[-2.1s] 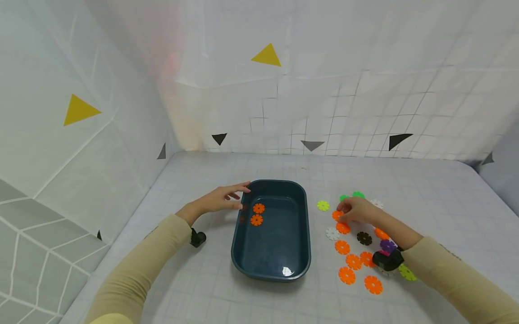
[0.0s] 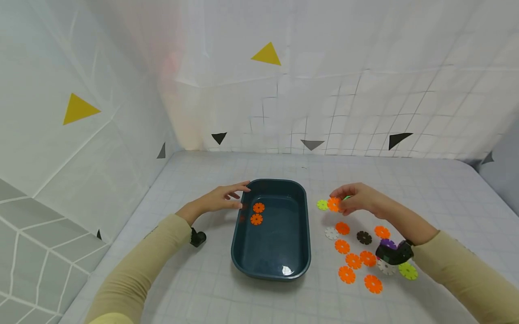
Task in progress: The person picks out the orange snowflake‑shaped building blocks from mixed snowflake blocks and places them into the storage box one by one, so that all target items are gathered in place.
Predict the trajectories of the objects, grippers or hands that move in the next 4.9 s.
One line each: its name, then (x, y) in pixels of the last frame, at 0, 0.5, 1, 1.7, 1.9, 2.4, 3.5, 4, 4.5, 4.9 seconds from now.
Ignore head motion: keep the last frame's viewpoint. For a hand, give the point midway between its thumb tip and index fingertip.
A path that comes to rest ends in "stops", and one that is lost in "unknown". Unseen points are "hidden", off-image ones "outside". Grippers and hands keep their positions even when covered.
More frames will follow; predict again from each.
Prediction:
orange snowflake block: (334, 204) (332, 201) (328, 201) (316, 200) (313, 199) (301, 200) (274, 210) (261, 215) (252, 217) (252, 218)
right hand: (339, 203) (337, 200) (333, 199) (322, 197) (318, 198) (306, 198) (280, 208) (267, 213) (258, 215) (258, 216)

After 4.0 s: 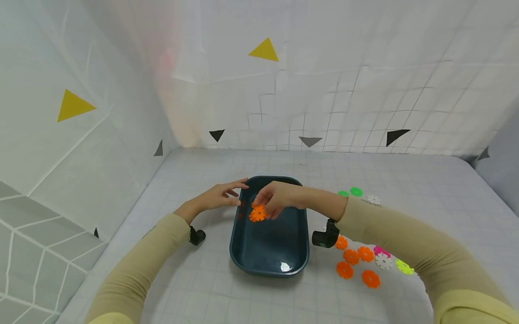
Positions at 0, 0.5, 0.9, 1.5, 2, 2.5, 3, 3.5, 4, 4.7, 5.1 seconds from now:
orange snowflake block: (259, 212) (251, 214) (250, 216) (250, 221) (251, 228) stops
right hand: (265, 210) (257, 213) (256, 214) (256, 219) (257, 224) (259, 224) (259, 223) (263, 207) (277, 198) (304, 206) (321, 209)

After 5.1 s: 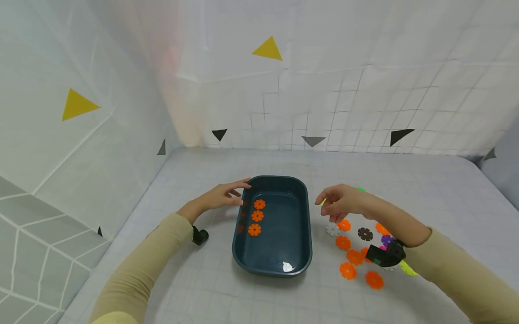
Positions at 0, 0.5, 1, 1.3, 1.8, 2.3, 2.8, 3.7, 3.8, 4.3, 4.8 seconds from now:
orange snowflake block: (344, 225) (344, 225) (344, 225) (343, 224) (343, 225) (345, 225) (346, 225) (347, 213) (346, 213) (332, 208) (315, 205)
right hand: (324, 209) (344, 211) (350, 221) (350, 226) (349, 227) (349, 227) (351, 224) (353, 211) (351, 210) (338, 206) (322, 203)

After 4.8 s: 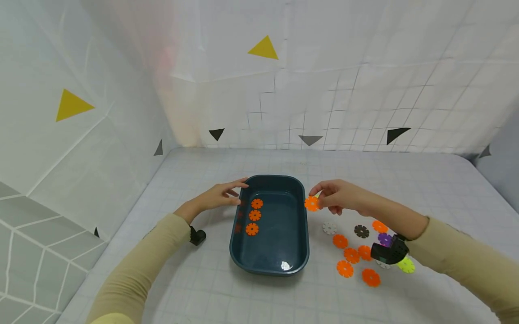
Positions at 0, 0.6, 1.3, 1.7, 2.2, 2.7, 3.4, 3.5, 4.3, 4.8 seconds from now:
orange snowflake block: (312, 203) (287, 204) (270, 205) (262, 207) (253, 212) (250, 221) (250, 231) (249, 233) (251, 240) (250, 242)
right hand: (319, 202) (295, 201) (279, 202) (270, 204) (261, 210) (257, 218) (256, 227) (257, 229) (259, 237) (260, 238)

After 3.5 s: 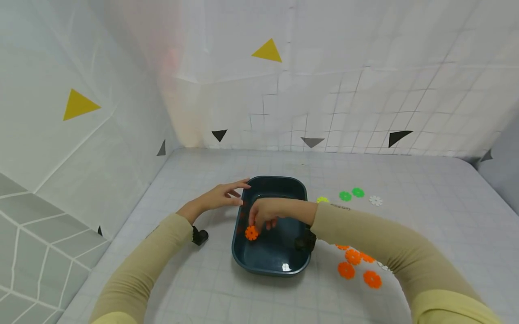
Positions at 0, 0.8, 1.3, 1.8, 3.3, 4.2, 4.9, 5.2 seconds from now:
right hand: (259, 229) (261, 237) (262, 238) (261, 238) (320, 197) (342, 218) (344, 236) (345, 240)

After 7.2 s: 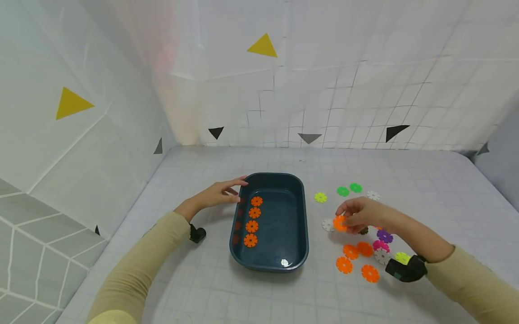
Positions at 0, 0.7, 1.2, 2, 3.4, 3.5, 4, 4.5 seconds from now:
orange snowflake block: (341, 223) (328, 212) (309, 207) (285, 205) (254, 216) (253, 216) (250, 230) (249, 241)
right hand: (344, 220) (333, 210) (316, 206) (291, 203) (260, 213) (259, 213) (254, 225) (253, 236)

